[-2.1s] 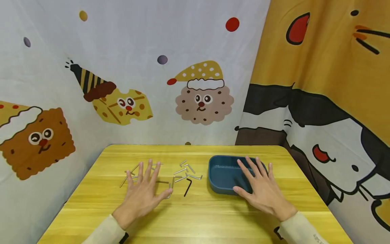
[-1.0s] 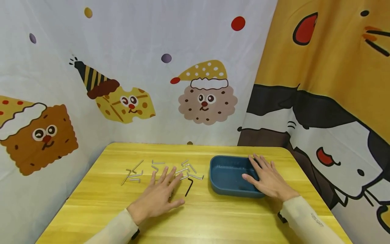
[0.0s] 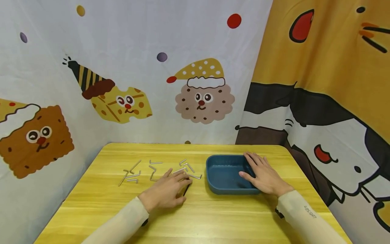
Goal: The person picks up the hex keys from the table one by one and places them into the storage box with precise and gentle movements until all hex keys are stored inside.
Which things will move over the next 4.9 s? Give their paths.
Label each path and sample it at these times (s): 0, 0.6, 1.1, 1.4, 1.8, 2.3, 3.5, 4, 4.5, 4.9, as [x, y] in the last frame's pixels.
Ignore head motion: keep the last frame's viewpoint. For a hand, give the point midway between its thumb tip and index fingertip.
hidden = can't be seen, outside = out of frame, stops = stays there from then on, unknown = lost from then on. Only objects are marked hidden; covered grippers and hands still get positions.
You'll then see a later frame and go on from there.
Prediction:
black hex key: [187, 188] [188, 188] [187, 187] [188, 188] [187, 188] [190, 185] [212, 171] [224, 169] [234, 169] [236, 170]
left hand: [190, 190] [191, 189] [191, 190] [191, 189] [190, 189] [194, 186] [215, 172] [229, 170] [239, 170] [242, 170]

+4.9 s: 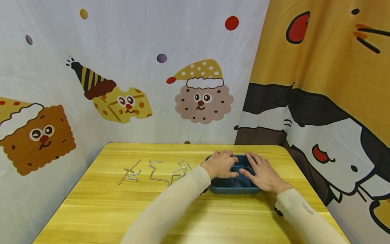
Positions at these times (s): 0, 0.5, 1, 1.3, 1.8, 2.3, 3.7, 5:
left hand: [240, 169] [233, 170] [222, 170] [215, 170] [200, 166] [183, 174] [170, 187] [179, 182]

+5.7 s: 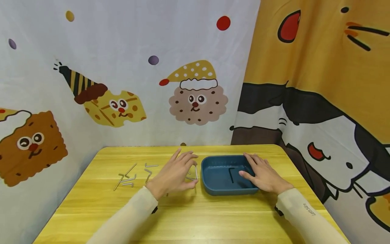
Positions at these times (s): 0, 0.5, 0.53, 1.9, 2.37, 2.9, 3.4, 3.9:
silver hex key: [196, 172] [208, 169] [209, 169] [226, 169] [225, 175] stops
left hand: [197, 174] [209, 171] [210, 171] [228, 171] [230, 173] [228, 172] [222, 171] [212, 169]

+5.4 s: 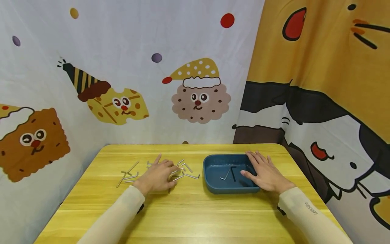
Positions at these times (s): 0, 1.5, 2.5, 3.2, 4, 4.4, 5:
silver hex key: hidden [168, 189] [169, 188] [178, 184] [197, 174] [206, 173] [218, 171]
left hand: [180, 177] [173, 189] [174, 186] [184, 181] [203, 171] [213, 170] [226, 168]

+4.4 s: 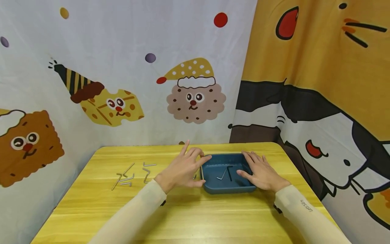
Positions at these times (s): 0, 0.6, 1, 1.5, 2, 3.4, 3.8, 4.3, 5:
silver hex key: [202, 173] [214, 170] [219, 170] stops
left hand: [209, 170] [222, 168] [226, 169] [231, 171] [231, 173] [208, 162] [191, 168] [178, 176] [175, 185]

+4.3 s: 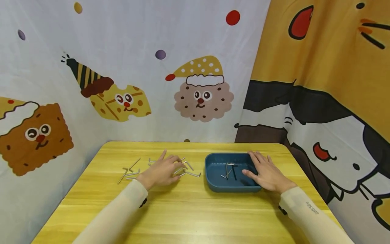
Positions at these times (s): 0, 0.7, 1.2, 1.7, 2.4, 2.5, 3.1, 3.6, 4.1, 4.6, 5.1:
silver hex key: [181, 175] [179, 179] [181, 179] [183, 181] [184, 180] [184, 180] [185, 179] [189, 177] [196, 172] [204, 168] [210, 165]
left hand: [183, 173] [181, 181] [183, 180] [184, 181] [186, 182] [186, 182] [186, 181] [192, 177] [198, 173] [206, 168] [213, 166]

